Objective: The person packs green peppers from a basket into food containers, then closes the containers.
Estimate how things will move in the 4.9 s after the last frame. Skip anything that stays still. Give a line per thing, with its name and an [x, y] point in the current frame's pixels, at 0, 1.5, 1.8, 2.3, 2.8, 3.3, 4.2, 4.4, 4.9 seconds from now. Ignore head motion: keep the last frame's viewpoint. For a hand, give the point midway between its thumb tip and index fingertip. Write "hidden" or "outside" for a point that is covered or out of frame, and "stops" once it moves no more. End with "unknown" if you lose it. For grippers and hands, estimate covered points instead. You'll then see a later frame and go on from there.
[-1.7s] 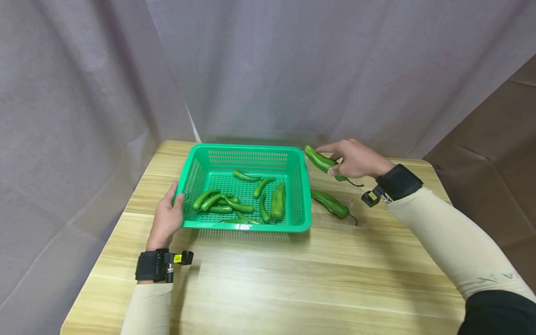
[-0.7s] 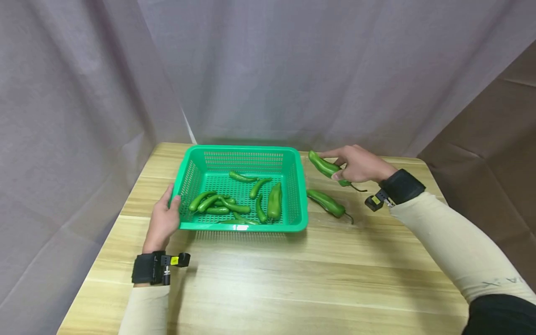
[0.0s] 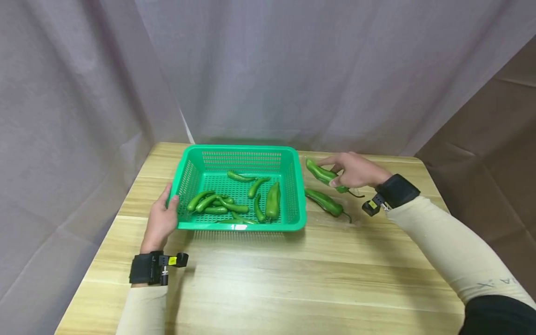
long thick green pepper: [325, 175] [322, 195] stops
right hand: [332, 175] [329, 194] [329, 196] [330, 200] [332, 197] [332, 201] [332, 206] stops

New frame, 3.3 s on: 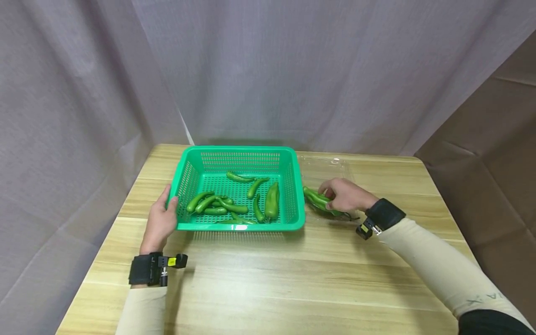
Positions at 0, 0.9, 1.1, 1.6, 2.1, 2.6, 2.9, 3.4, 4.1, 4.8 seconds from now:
right hand: [331, 201] [330, 205] [331, 206] [331, 207] [333, 209] [337, 210] [331, 206] [331, 206] [331, 206] [324, 197]

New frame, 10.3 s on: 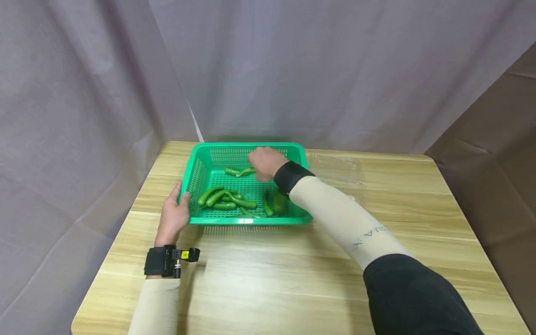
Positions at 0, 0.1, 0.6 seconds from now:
small curved green pepper: [248, 171] [250, 169] [268, 161]
right hand: [268, 170] [270, 170] [288, 161]

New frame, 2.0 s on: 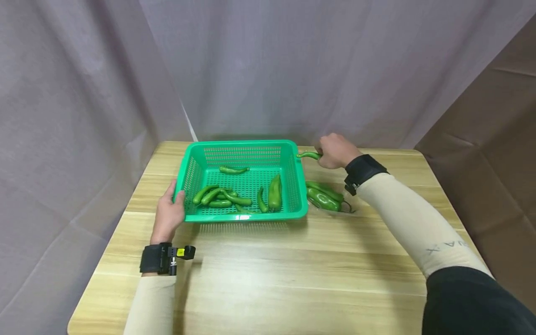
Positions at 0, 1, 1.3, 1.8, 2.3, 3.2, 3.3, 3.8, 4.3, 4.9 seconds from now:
small curved green pepper: [311, 154] [326, 174] [328, 176] [328, 180] [328, 180] [331, 180] [331, 180] [332, 182] [332, 184] [334, 188]
right hand: [336, 155] [348, 178] [350, 181] [345, 187] [343, 188] [346, 188] [347, 187] [350, 189] stops

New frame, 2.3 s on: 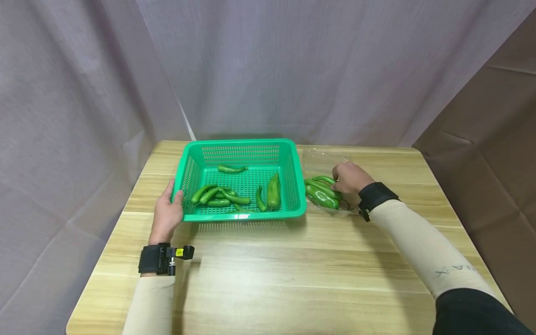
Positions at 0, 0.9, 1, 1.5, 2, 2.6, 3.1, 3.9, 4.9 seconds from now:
small curved green pepper: [327, 179] [330, 179] [330, 179] [330, 181] [330, 183] [333, 186] stops

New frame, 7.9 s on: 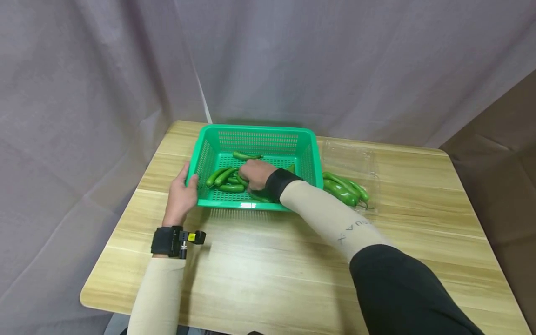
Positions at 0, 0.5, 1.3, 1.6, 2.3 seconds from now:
right hand: [258, 185] [258, 180] [259, 181] [258, 181] [262, 172]

